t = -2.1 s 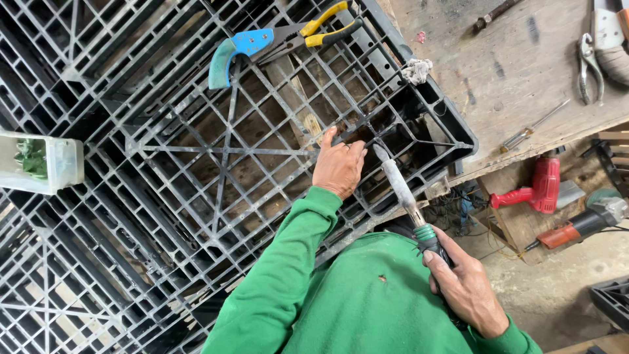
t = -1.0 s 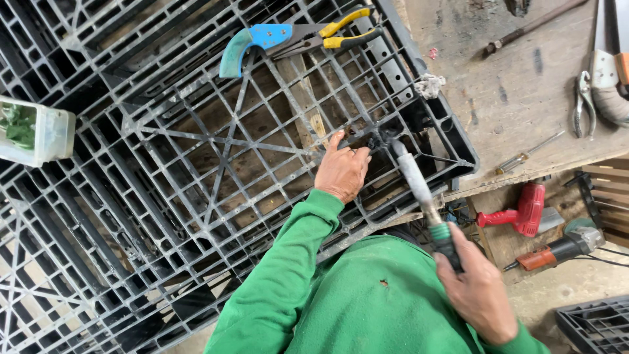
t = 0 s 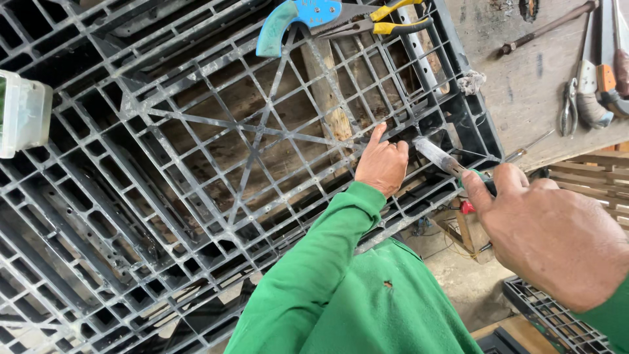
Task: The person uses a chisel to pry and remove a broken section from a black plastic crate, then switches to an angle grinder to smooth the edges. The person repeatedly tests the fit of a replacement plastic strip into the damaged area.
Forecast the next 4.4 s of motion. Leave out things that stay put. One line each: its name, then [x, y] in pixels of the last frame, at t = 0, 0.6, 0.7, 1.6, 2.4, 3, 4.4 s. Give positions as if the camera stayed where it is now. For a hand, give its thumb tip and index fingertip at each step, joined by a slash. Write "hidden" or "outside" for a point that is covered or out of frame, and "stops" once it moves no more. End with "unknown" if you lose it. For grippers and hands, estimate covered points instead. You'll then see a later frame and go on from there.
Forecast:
soldering iron with green and black handle: [462, 174] [501, 222] [484, 220] [491, 220] [480, 200] [501, 181] [486, 163]
left hand: [395, 155]/[396, 158] [397, 156]/[398, 156] [399, 159]/[395, 156] [396, 161]/[394, 154] [390, 171]/[389, 166] [410, 160]/[398, 160] [401, 165]/[396, 162]
right hand: [508, 218]/[476, 171] [535, 278]/[509, 227] [540, 281]/[497, 226] [517, 261]/[505, 217] [505, 225]/[490, 195] [536, 204]/[514, 177] [519, 174]/[496, 157]

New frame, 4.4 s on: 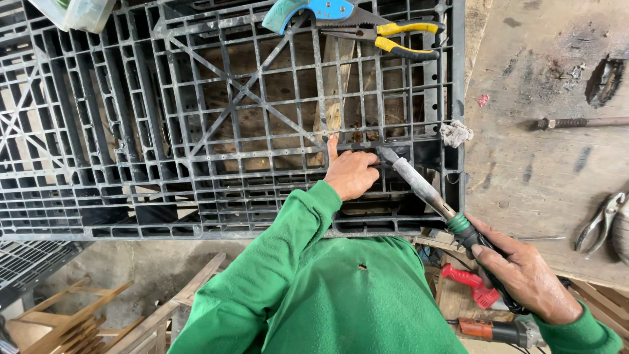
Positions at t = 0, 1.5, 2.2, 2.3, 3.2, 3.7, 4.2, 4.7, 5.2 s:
soldering iron with green and black handle: [453, 218] [381, 255] [390, 237] [388, 237] [350, 230] [347, 233] [363, 253] [404, 264] [439, 289]
left hand: [371, 171]/[374, 166] [381, 143]/[396, 133] [379, 137]/[394, 133] [379, 137]/[393, 133] [375, 137]/[391, 133] [374, 138]/[392, 134] [373, 139]/[391, 134] [386, 145]/[402, 140] [399, 149]/[408, 146]
right hand: [476, 248]/[469, 219] [367, 293]/[387, 267] [365, 296]/[383, 255] [364, 299]/[380, 252] [301, 262]/[356, 252] [301, 261]/[350, 249] [317, 286]/[366, 272] [367, 316]/[411, 288] [401, 340]/[442, 315]

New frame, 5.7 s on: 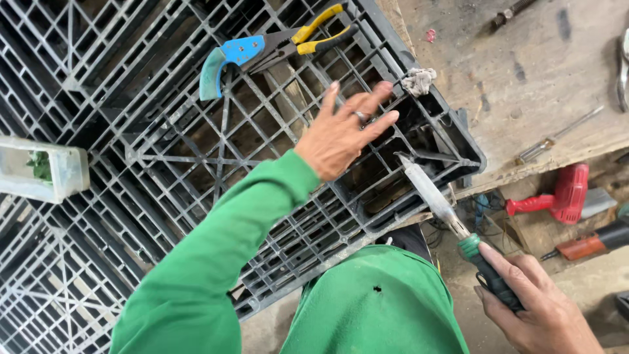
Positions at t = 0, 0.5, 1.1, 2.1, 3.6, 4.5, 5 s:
soldering iron with green and black handle: [465, 239] [447, 209] [468, 221] [451, 224] [409, 247] [392, 251] [423, 238]
left hand: [354, 136]/[393, 115] [350, 176]/[347, 163] [349, 176]/[349, 165] [353, 178]/[350, 169] [347, 180]/[347, 168] [344, 179]/[340, 175] [349, 178]/[344, 174]
right hand: [485, 299]/[487, 244] [488, 261]/[464, 209] [496, 265]/[493, 224] [473, 267]/[472, 226] [419, 292]/[427, 255] [397, 294]/[408, 260] [437, 280]/[439, 245]

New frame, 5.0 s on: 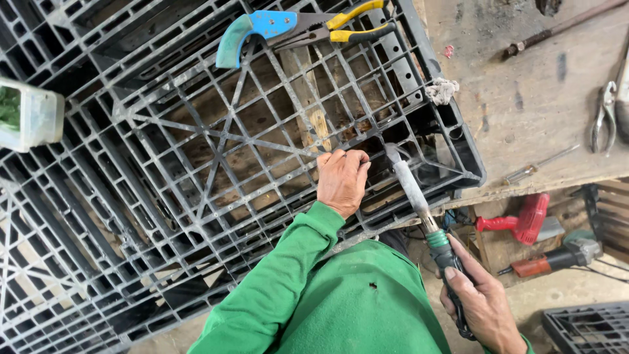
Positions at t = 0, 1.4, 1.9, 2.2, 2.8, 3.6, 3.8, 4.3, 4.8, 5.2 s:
soldering iron with green and black handle: [433, 231] [510, 197] [462, 234] [444, 247] [430, 253] [405, 258] [387, 250] [355, 240] [336, 257] [346, 267]
left hand: [368, 166]/[365, 161] [371, 144]/[366, 145] [324, 185]/[318, 187] [306, 190]/[295, 200] [341, 246]/[336, 220] [327, 244]/[322, 213] [310, 259]/[307, 230] [260, 293]/[256, 285] [240, 269]/[235, 259] [154, 235]/[165, 231]
right hand: [448, 271]/[447, 239] [531, 243]/[509, 198] [469, 278]/[477, 230] [458, 287]/[456, 249] [427, 293]/[419, 275] [406, 303]/[409, 275] [385, 291]/[394, 258] [359, 282]/[363, 253] [345, 300]/[347, 263] [352, 312]/[357, 270]

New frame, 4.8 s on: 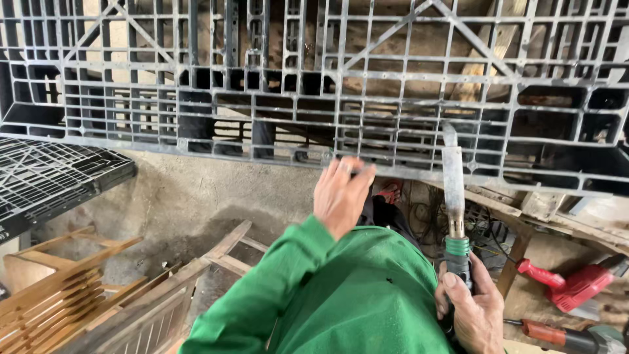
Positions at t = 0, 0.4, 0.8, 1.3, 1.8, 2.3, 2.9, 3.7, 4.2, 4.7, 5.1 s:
soldering iron with green and black handle: [457, 236] [456, 254] [399, 253] [345, 259] outside outside outside hidden hidden hidden hidden
dark gray plastic strip: hidden hidden hidden hidden [616, 231] [616, 231] outside [403, 169] [286, 116] [282, 91] [283, 91]
left hand: [369, 181]/[373, 169] [326, 93]/[333, 98] [270, 158]/[273, 162] [301, 221]/[305, 205] outside/[453, 351] outside outside [343, 186]/[346, 166] [238, 89]/[250, 81] [237, 37]/[244, 15] [249, 45]/[252, 37]
right hand: [449, 277]/[456, 248] [448, 292]/[460, 261] [395, 289]/[409, 262] [349, 290]/[369, 262] [438, 339]/[463, 324] outside outside [380, 185]/[383, 168] [245, 126]/[257, 104] [236, 106]/[251, 87] [228, 90]/[240, 75]

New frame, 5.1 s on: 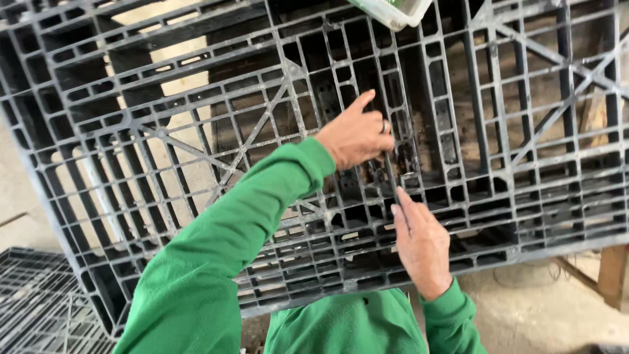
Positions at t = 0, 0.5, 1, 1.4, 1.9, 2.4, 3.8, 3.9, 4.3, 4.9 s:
dark gray plastic strip: [393, 177] [402, 148] [398, 156] [403, 151] [402, 151] [393, 170] [609, 339] [618, 343] [614, 334] [607, 312]
orange and black angle grinder: outside outside outside outside outside outside outside outside outside [613, 307]
left hand: [380, 155]/[386, 148] [378, 121]/[384, 106] [388, 121]/[389, 125] [389, 127]/[386, 124] [389, 130]/[395, 103] [376, 135]/[375, 139] outside outside outside outside
right hand: [396, 210]/[400, 191] [399, 186]/[405, 184] [391, 184]/[404, 183] [394, 180]/[408, 183] [399, 180]/[410, 182] [395, 185]/[414, 174] outside outside outside [626, 302]/[624, 306]

